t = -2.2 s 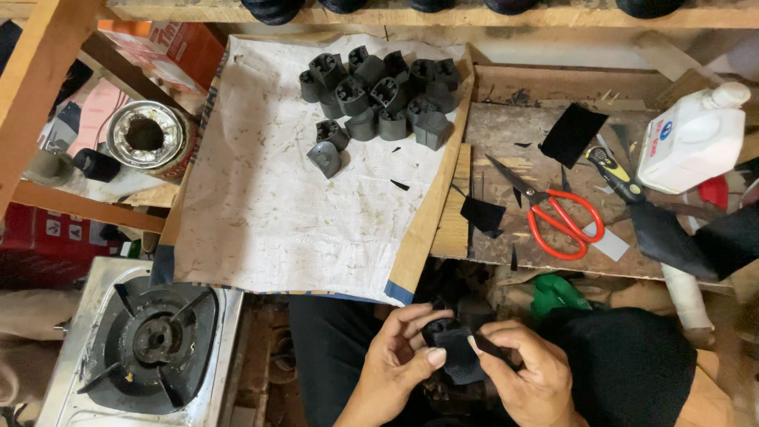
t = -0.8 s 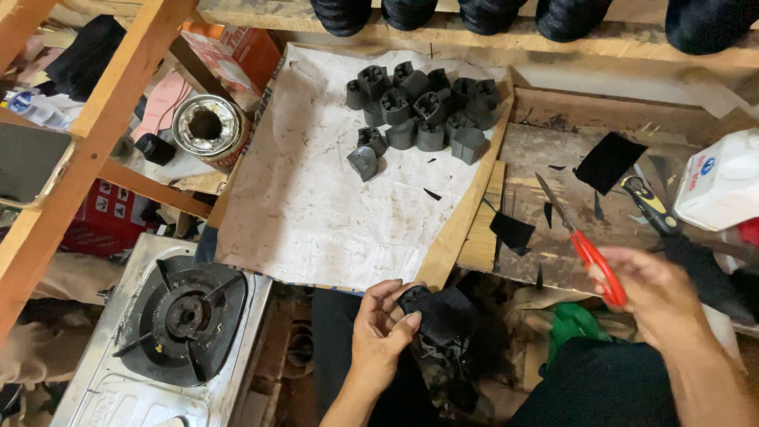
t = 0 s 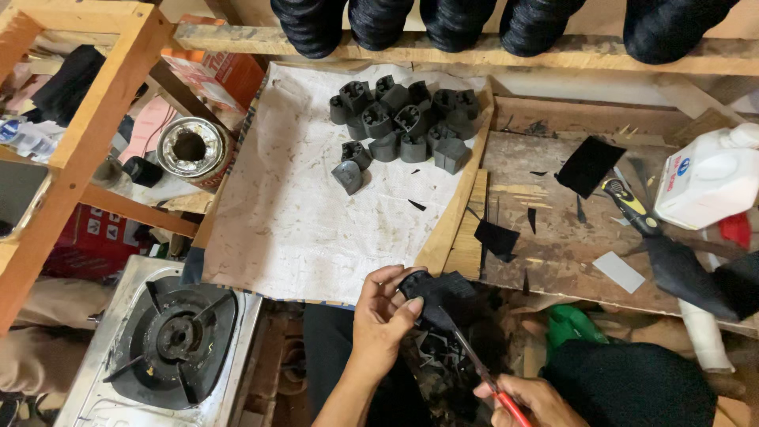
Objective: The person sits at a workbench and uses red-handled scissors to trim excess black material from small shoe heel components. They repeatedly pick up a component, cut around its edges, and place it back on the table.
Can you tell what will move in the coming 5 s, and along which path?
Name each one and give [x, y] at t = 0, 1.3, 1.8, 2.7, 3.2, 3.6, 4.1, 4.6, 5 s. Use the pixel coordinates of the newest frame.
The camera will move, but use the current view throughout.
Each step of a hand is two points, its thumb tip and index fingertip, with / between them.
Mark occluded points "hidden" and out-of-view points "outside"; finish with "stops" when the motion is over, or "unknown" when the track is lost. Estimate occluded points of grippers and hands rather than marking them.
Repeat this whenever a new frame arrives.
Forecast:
red-handled scissors: [486, 376] [478, 369] [474, 365] [472, 364] [470, 365] [470, 363] [471, 362] [514, 347] [518, 344]
black fabric-covered shoe heel: [423, 295] [422, 296] [425, 300] [427, 306] [427, 309] [427, 308] [430, 313] [444, 323] [453, 343]
left hand: [415, 305]/[402, 271] [413, 304]/[399, 271] [419, 308]/[406, 275] [424, 314]/[411, 279] [425, 316]/[414, 282] [425, 317]/[413, 279] [432, 323]/[422, 288] [439, 342]/[433, 297] [451, 363]/[445, 320]
right hand: [492, 408]/[478, 392] [488, 402]/[480, 392] [484, 398]/[471, 389] [483, 399]/[475, 394] [477, 403]/[471, 392] [478, 400]/[464, 390] [476, 382]/[464, 387] [475, 374]/[489, 339] [471, 363]/[488, 348]

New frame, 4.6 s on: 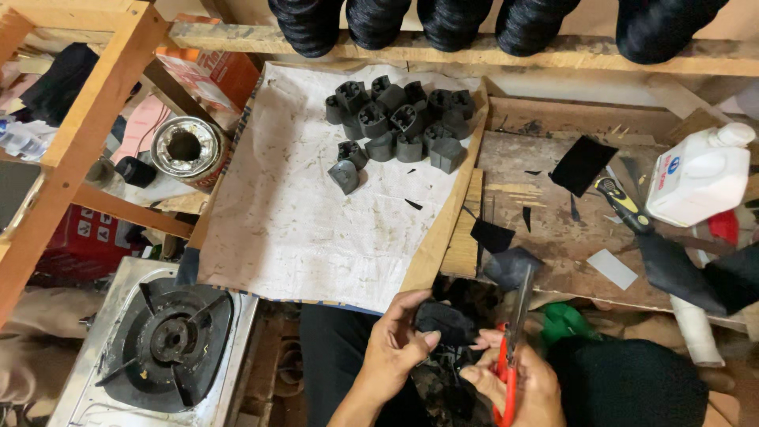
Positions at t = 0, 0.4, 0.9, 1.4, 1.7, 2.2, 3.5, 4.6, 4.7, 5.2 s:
red-handled scissors: [511, 344] [515, 342] [516, 346] [498, 359] [498, 387] [492, 385] [484, 378] [494, 384] [496, 385] [487, 382]
black fabric-covered shoe heel: [441, 321] [450, 341] [454, 343] [423, 320] [414, 323] [420, 323] [426, 333] [421, 340] [421, 339] [422, 345]
left hand: [437, 340]/[430, 296] [449, 361]/[442, 318] [452, 354]/[449, 328] [431, 337]/[414, 297] [420, 339]/[401, 290] [430, 340]/[418, 298] [439, 350]/[417, 305] [445, 365]/[413, 313] [437, 366]/[413, 315] [438, 365]/[418, 320]
right hand: [472, 372]/[486, 337] [468, 361]/[485, 346] [470, 359]/[486, 346] [488, 390]/[499, 366] [510, 410]/[504, 377] [498, 410]/[503, 371] [473, 414]/[488, 370] [489, 418]/[503, 381] [491, 419]/[505, 380] [482, 417]/[494, 371]

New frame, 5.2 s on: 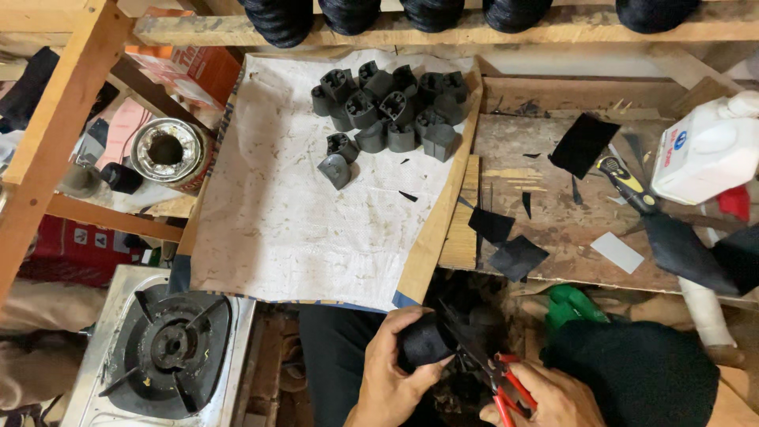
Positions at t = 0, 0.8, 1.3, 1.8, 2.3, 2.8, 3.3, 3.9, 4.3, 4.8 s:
black fabric-covered shoe heel: [425, 342] [415, 335] [420, 338] [415, 334] [423, 340] [421, 337] [424, 341] [429, 347] [433, 355] [417, 341]
left hand: [442, 361]/[419, 317] [424, 350]/[413, 309] [435, 358]/[424, 316] [406, 337]/[419, 312] [418, 344]/[427, 317] [431, 359]/[423, 314] [423, 354]/[427, 320] [421, 351]/[428, 325] [425, 353]/[436, 331] [392, 338]/[424, 328]
right hand: [490, 408]/[500, 361] [496, 413]/[502, 362] [492, 408]/[502, 368] [497, 412]/[502, 370] [498, 409]/[505, 379] [494, 410]/[503, 372] [497, 414]/[504, 382] [488, 408]/[498, 365] [488, 411]/[500, 371] [501, 419]/[506, 385]

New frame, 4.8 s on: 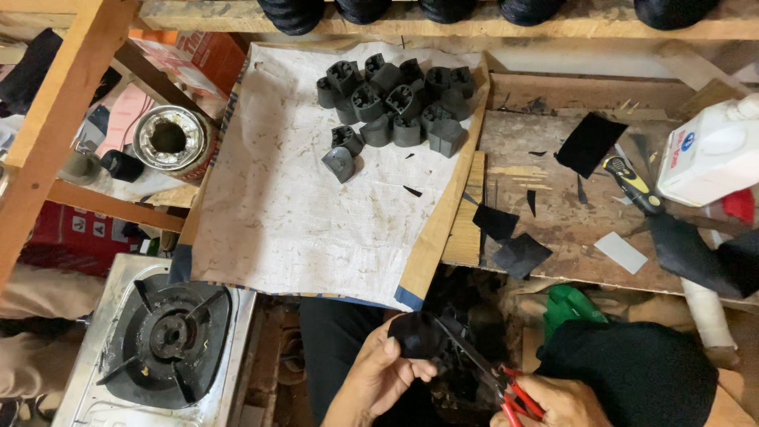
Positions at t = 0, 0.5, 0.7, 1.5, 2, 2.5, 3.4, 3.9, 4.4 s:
red-handled scissors: [497, 378] [489, 377] [490, 377] [496, 369] [489, 369] [501, 354] [518, 273] [534, 282] [548, 310]
black fabric-covered shoe heel: [417, 336] [426, 343] [430, 338] [425, 322] [435, 326] [440, 303] [470, 249] [476, 244] [506, 254]
left hand: [393, 333]/[425, 323] [404, 337]/[433, 322] [402, 333]/[428, 313] [403, 324]/[429, 305] [419, 335]/[430, 313] [431, 311]/[438, 285] [443, 233]/[479, 241] [446, 233]/[479, 236] [484, 241]/[502, 236]
right hand: [498, 415]/[504, 382] [494, 404]/[498, 369] [491, 414]/[498, 384] [493, 405]/[502, 367] [487, 410]/[499, 361] [503, 378]/[511, 354] [518, 307]/[529, 271] [520, 311]/[541, 297] [542, 332]/[546, 315]

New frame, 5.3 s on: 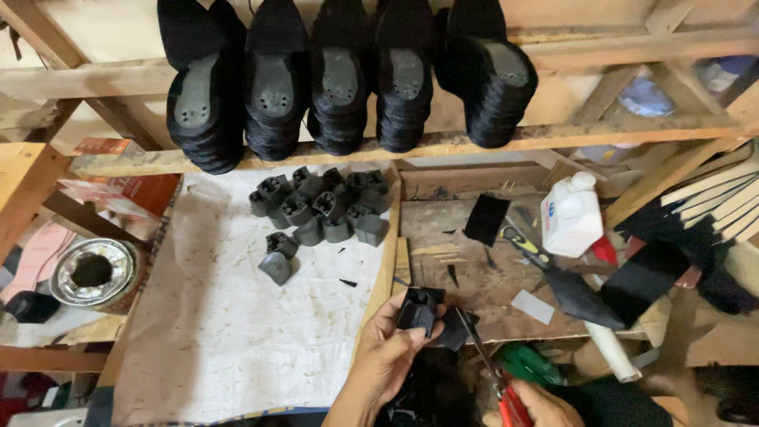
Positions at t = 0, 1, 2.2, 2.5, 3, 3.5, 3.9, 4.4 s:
red-handled scissors: [497, 382] [468, 367] [474, 380] [484, 331] [474, 354] [469, 385] [468, 386] [468, 393]
black fabric-covered shoe heel: [416, 312] [400, 338] [407, 351] [398, 348] [381, 368] [387, 354] [387, 359] [389, 364]
left hand: [419, 332]/[418, 294] [414, 355]/[402, 307] [428, 372]/[403, 328] [406, 372]/[389, 323] [352, 361]/[382, 341] [378, 362]/[377, 335] [381, 366]/[382, 339] [369, 367]/[383, 342]
right hand: [493, 404]/[499, 375] [473, 402]/[482, 360] [467, 423]/[485, 374] [484, 360]/[506, 331] [475, 392]/[490, 363] outside/[481, 383] outside/[482, 388] outside/[476, 392]

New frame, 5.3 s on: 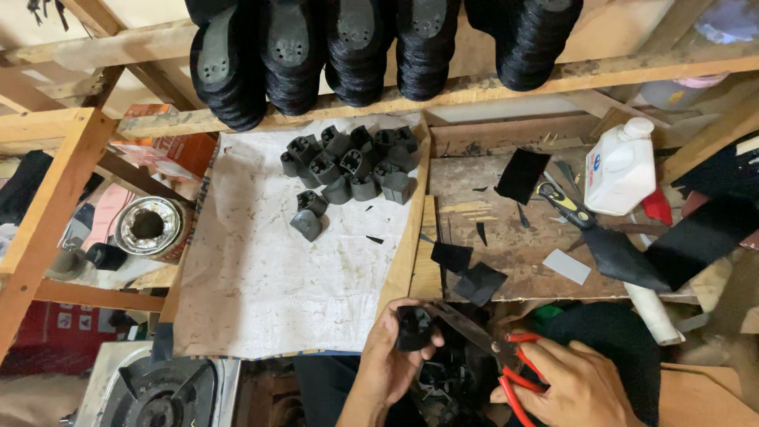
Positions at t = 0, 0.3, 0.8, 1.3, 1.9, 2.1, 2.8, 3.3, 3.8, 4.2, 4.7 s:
red-handled scissors: [499, 349] [502, 355] [498, 377] [501, 359] [494, 355] [495, 357] [505, 343] [494, 359] [505, 329] [501, 307] [496, 309]
black fabric-covered shoe heel: [414, 327] [421, 337] [425, 346] [422, 340] [432, 349] [431, 348] [418, 319] [415, 318] [436, 327] [438, 335] [460, 345]
left hand: [387, 313]/[416, 304] [405, 322]/[424, 316] [406, 329]/[428, 327] [404, 319]/[424, 320] [420, 323]/[440, 328] [418, 325]/[438, 330] [430, 335]/[423, 295] [430, 330]/[416, 294] [448, 344]/[432, 293] [460, 354]/[436, 302] [467, 365]/[460, 321]
right hand: [513, 386]/[518, 341] [512, 394]/[525, 353] [508, 420]/[519, 398] [516, 400]/[515, 356] [512, 398]/[517, 344] [510, 401]/[513, 358] [507, 386]/[513, 347] [497, 407]/[509, 355] [492, 363]/[508, 337] [485, 333]/[488, 310] [476, 338]/[480, 317]

